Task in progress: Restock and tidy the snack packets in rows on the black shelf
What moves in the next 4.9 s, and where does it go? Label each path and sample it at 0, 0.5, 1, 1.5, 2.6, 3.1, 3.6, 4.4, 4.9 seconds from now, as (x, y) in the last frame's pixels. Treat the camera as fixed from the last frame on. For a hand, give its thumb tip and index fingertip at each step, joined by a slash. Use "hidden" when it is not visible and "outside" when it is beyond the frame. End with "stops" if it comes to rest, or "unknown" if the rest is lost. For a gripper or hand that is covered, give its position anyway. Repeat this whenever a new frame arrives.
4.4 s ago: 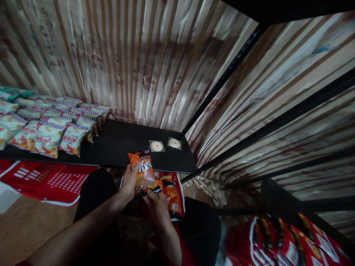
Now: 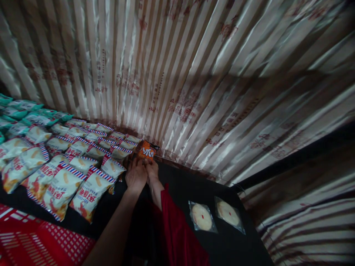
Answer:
left hand: (142, 166)/(141, 162) (140, 166)/(139, 159) (139, 165)/(139, 158) (140, 165)/(139, 161) outside outside outside outside outside
right hand: (145, 159)/(143, 159) (143, 158)/(143, 159) (144, 159)/(150, 155) (144, 161)/(149, 156) outside outside outside outside outside

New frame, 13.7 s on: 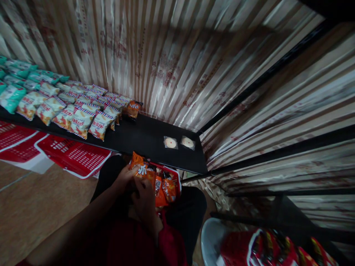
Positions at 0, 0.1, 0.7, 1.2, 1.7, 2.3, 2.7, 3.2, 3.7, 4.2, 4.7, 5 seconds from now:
orange snack packet: (139, 171) (139, 171) (138, 169) (139, 174) (138, 177) (135, 159) (135, 147) (137, 126) (135, 111) stops
left hand: (141, 164)/(141, 167) (142, 165)/(141, 167) (138, 164)/(138, 166) (139, 164)/(139, 166) (136, 165)/(137, 168) (133, 151)/(135, 152) (132, 140)/(131, 139) (131, 125)/(130, 123) (133, 119)/(131, 112) stops
right hand: (138, 195)/(134, 177) (137, 195)/(133, 177) (143, 184)/(144, 175) (140, 184)/(138, 183) (138, 187)/(138, 181) (135, 168)/(136, 163) (134, 151)/(134, 152) (135, 128)/(136, 130) (135, 117)/(135, 118) (134, 118)/(134, 120) stops

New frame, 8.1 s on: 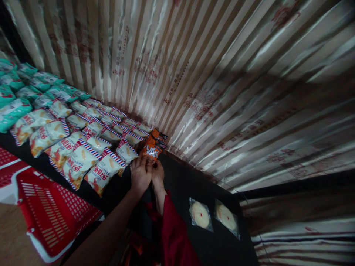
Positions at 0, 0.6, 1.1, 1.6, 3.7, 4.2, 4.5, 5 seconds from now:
orange snack packet: (151, 150) (151, 151) (151, 149) (151, 150) (149, 163) stops
left hand: (147, 164)/(147, 156) (146, 166)/(148, 158) (145, 165)/(147, 158) (146, 167)/(148, 161) outside outside outside outside

